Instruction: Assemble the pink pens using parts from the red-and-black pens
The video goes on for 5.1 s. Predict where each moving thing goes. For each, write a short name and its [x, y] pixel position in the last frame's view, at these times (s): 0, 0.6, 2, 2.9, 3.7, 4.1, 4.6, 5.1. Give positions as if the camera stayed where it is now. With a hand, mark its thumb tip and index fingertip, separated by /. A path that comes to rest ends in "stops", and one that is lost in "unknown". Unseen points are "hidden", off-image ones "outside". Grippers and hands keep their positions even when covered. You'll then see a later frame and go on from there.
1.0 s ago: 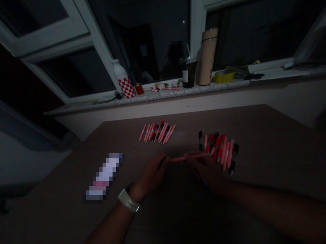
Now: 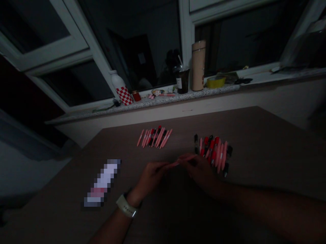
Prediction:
pink pen front barrel: [169, 166] [170, 167] [172, 163] [171, 164] [173, 163] [163, 163] [161, 160] [159, 160]
pink pen rear barrel: [187, 159] [185, 160] [188, 156] [187, 157] [189, 156] [192, 153] [199, 152] [202, 151]
left hand: [170, 166]/[173, 169] [173, 169]/[175, 171] [168, 161]/[169, 167] [167, 162]/[169, 172] [168, 163]/[172, 165] [168, 162]/[171, 162] [164, 159]/[166, 157] [164, 160]/[165, 159]
right hand: [179, 159]/[179, 161] [178, 160]/[178, 163] [181, 155]/[182, 159] [181, 155]/[181, 159] [181, 152]/[179, 160] [182, 151]/[180, 157] [185, 150]/[187, 154] [187, 150]/[188, 153]

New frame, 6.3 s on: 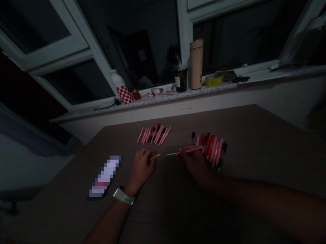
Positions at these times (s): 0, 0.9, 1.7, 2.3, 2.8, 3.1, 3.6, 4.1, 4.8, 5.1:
pink pen rear barrel: [192, 150] [194, 149] [186, 151] [185, 150] [185, 150] [185, 150] [185, 150] [187, 149] [182, 151] [182, 151]
white pen refill: [173, 154] [161, 149] [163, 153] stops
left hand: [157, 156]/[157, 154] [154, 156]/[154, 157] [166, 167]/[166, 162] [171, 168]/[170, 163] [171, 168]/[170, 164] [171, 168]/[170, 165] [172, 168]/[171, 165] [172, 168]/[171, 164] [162, 161]/[163, 158] [159, 158]/[160, 155]
right hand: [179, 149]/[180, 152] [182, 147]/[183, 149] [174, 154]/[175, 156] [173, 154]/[175, 158] [174, 153]/[175, 156] [174, 153]/[175, 156] [175, 152]/[175, 156] [175, 151]/[176, 155] [175, 156]/[178, 155] [178, 155]/[177, 155]

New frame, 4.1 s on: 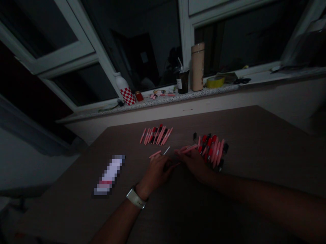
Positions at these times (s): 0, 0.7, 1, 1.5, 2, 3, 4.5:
pink pen rear barrel: [188, 149] [184, 151] [184, 150] [179, 151] stops
white pen refill: [165, 153] [165, 153] [165, 153] [165, 153] [165, 153] [165, 153] [177, 154]
left hand: [174, 167]/[173, 163] [165, 160]/[165, 158] [162, 158]/[162, 155] [159, 155]/[158, 156] [156, 154]/[157, 155] [158, 157]/[157, 157] [165, 157]/[167, 158]
right hand: [177, 151]/[178, 155] [177, 155]/[180, 155] [180, 155]/[179, 154] [179, 156]/[178, 156] [179, 157]/[178, 156] [178, 158]/[178, 156] [183, 153]/[182, 155]

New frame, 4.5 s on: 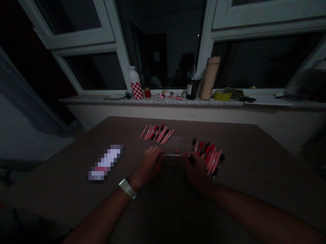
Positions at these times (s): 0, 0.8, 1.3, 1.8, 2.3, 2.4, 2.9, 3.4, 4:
left hand: [164, 156]/[165, 157] [165, 156]/[165, 157] [166, 159]/[166, 159] [166, 162]/[167, 162] [165, 163]/[166, 163] [165, 161]/[165, 162] [163, 155]/[163, 155] stops

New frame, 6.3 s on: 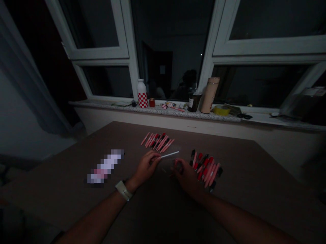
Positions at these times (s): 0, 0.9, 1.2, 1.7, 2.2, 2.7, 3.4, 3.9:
pink pen rear barrel: [175, 163] [190, 158] [189, 158] [183, 161] [177, 167] [172, 169] [178, 167] [178, 167]
white pen refill: [170, 155] [170, 158] [170, 159] [170, 162] [167, 164] stops
left hand: [161, 157]/[161, 159] [160, 158]/[162, 160] [160, 159]/[162, 160] [164, 162]/[165, 162] [165, 163]/[164, 163] [164, 163]/[164, 164] stops
right hand: [173, 168]/[174, 161] [188, 156]/[189, 158] [187, 156]/[189, 159] [180, 159]/[182, 160] [172, 167]/[175, 166] [169, 168]/[168, 168] [172, 166]/[176, 163] [172, 166]/[176, 161]

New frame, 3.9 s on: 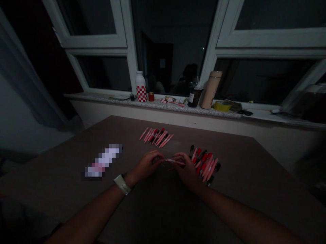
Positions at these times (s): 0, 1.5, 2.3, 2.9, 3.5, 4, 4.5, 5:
pink pen front barrel: hidden hidden hidden hidden [153, 154] [152, 147] stops
pink pen rear barrel: [176, 162] [180, 157] [175, 164] [169, 175] [173, 168] [173, 168] [173, 169] [171, 171]
white pen refill: [166, 160] [166, 156] [167, 155] [164, 160] [170, 151] [169, 151] [168, 152] [166, 154]
left hand: [164, 160]/[165, 160] [160, 155]/[161, 156] [159, 153]/[160, 153] [160, 153]/[159, 153] [155, 151]/[155, 149] [154, 149]/[153, 149] [153, 145]/[153, 145] [152, 145]/[153, 144]
right hand: [171, 161]/[175, 157] [178, 155]/[179, 155] [175, 156]/[174, 160] [167, 164]/[166, 167] [173, 158]/[170, 162] [173, 158]/[170, 161] [172, 159]/[170, 163] [171, 160]/[169, 164]

